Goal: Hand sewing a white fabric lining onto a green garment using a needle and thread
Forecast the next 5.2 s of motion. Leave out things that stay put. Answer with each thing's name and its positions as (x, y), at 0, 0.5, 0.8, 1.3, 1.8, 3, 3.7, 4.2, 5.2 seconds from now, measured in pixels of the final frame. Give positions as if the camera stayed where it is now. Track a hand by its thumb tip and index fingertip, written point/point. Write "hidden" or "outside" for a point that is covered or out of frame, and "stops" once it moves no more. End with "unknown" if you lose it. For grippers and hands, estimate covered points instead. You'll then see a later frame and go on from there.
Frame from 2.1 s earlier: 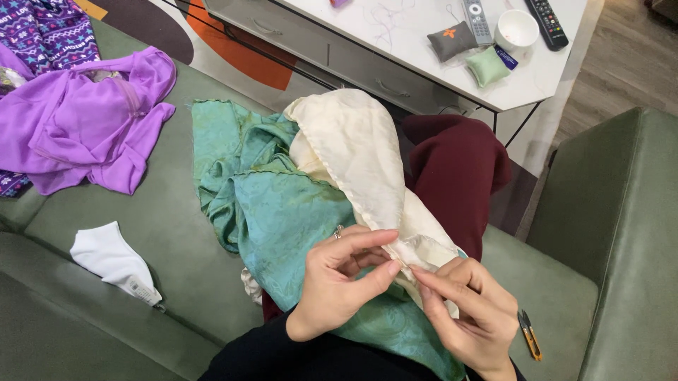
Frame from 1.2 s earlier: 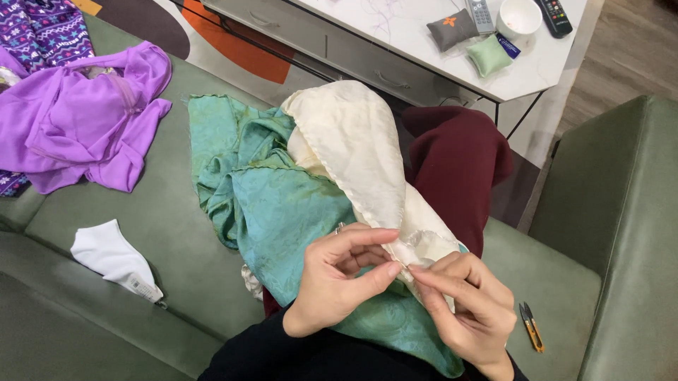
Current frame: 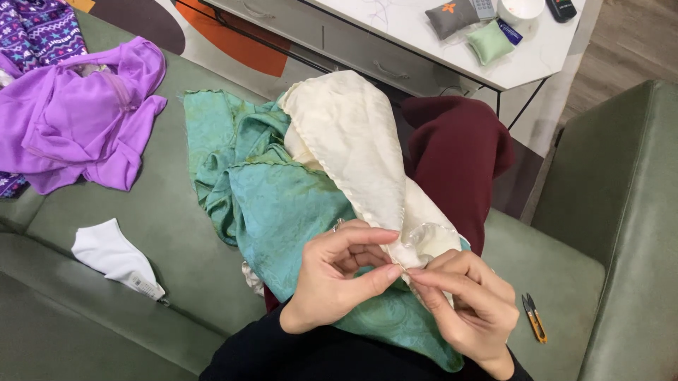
left hand: (398, 275)/(395, 238) (399, 276)/(391, 238) (391, 263)/(390, 238) (395, 266)/(390, 238) (396, 270)/(393, 239) (397, 271)/(392, 242) (402, 275)/(400, 244) (396, 266)/(393, 244) (398, 272)/(397, 245)

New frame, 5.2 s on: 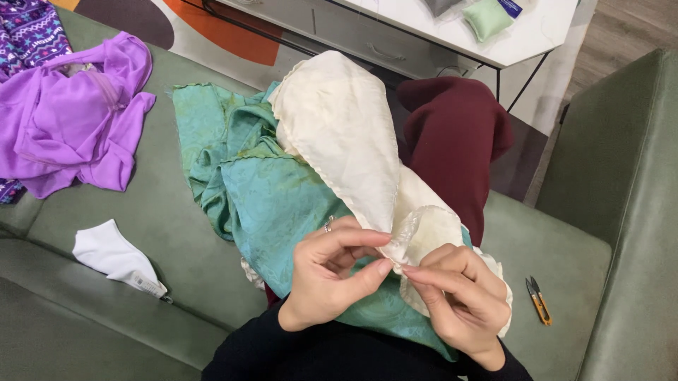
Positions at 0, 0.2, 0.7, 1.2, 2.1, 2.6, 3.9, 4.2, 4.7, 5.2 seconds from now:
left hand: (390, 267)/(388, 239) (392, 268)/(389, 240) (395, 270)/(391, 241) (397, 270)/(389, 233) (390, 265)/(383, 237) (392, 267)/(387, 242) (396, 272)/(392, 243) (395, 271)/(391, 241) (398, 272)/(394, 243) (401, 276)/(398, 242)

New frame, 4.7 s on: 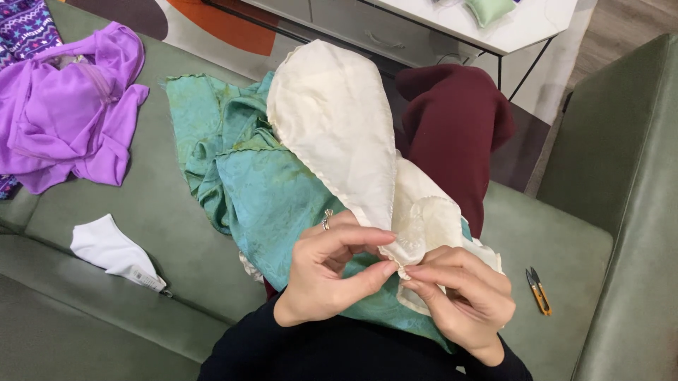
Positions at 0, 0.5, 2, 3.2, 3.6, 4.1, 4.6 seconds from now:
sewing needle with thread: (402, 269) (402, 271) (397, 257) (398, 266) (402, 270) (405, 254) (423, 257)
left hand: (394, 267)/(390, 238) (397, 271)/(395, 237) (389, 253)/(384, 231) (393, 263)/(388, 240) (395, 269)/(391, 237) (399, 251)/(409, 228) (419, 268)/(437, 249)
right hand: (405, 277)/(413, 270) (405, 276)/(414, 271) (410, 267)/(410, 262) (403, 276)/(412, 266) (402, 272)/(413, 269) (410, 256)/(416, 251) (426, 258)/(428, 254)

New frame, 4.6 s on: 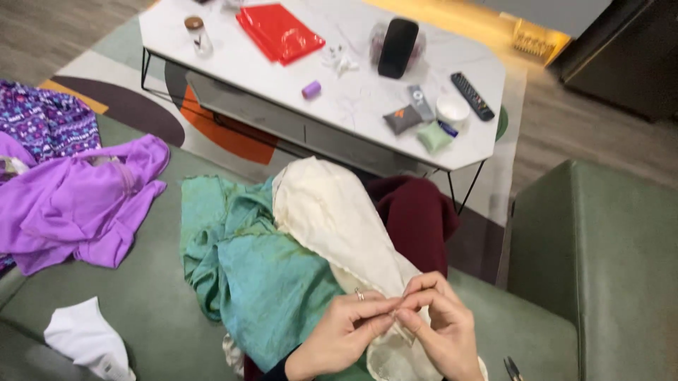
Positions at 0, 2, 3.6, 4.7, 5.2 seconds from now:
white fabric lining of green garment: (344, 235) (347, 243) (381, 265) (369, 248) (354, 237)
sewing needle with thread: (396, 310) hidden hidden hidden (382, 301)
left hand: (394, 319)/(407, 303) (371, 321)/(349, 322) (277, 157)/(297, 155) (371, 297)/(355, 282) (369, 305)/(368, 285)

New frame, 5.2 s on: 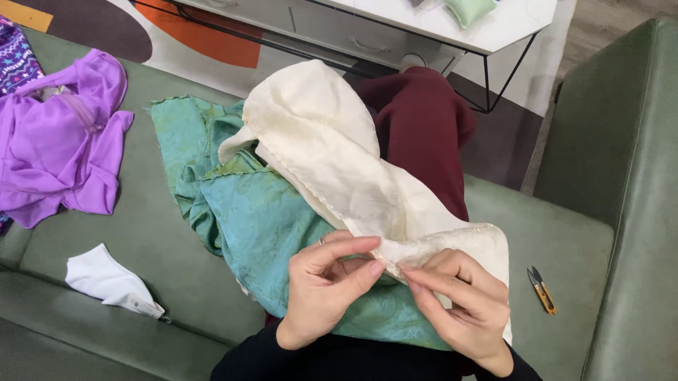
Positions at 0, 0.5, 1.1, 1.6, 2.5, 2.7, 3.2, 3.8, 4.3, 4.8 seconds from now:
sewing needle with thread: (396, 266) (394, 272) (393, 279) (394, 283) (398, 287) (398, 287) (401, 285) (394, 279) (396, 284) (399, 292)
left hand: (380, 268)/(377, 243) (382, 273)/(374, 243) (385, 281)/(378, 251) (386, 284)/(377, 255) (390, 288)/(383, 252) (389, 288)/(380, 256) (393, 291)/(379, 247) (380, 278)/(372, 257) (382, 284)/(375, 263) (386, 290)/(378, 262)
right hand: (410, 281)/(410, 267) (408, 283)/(406, 273) (411, 290)/(407, 283) (403, 296)/(402, 284) (410, 295)/(409, 287) (403, 299)/(407, 286) (403, 296)/(412, 286) (419, 291)/(406, 281) (415, 297)/(407, 288) (415, 302)/(410, 295)

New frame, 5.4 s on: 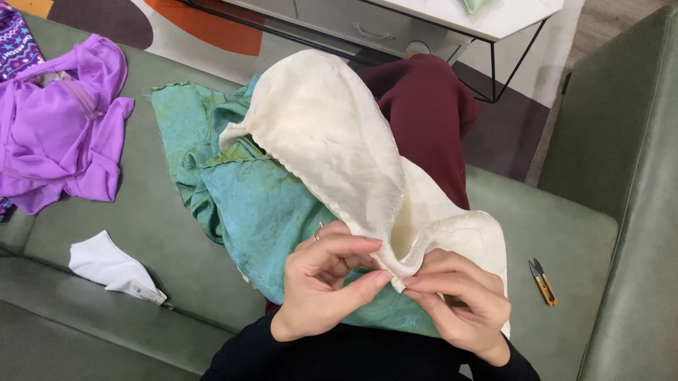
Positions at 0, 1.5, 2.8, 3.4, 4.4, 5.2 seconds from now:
sewing needle with thread: (399, 280) (394, 276) (393, 273) (386, 267) (390, 274) (392, 277)
left hand: (385, 280)/(376, 245) (379, 274)/(373, 247) (386, 273)/(375, 244) (374, 262)/(368, 244) (380, 271)/(371, 244) (384, 274)/(376, 247)
right hand: (405, 289)/(410, 282) (414, 284)/(408, 277) (403, 280)/(402, 273) (405, 278)/(397, 267) (400, 283)/(400, 270) (403, 285)/(403, 274)

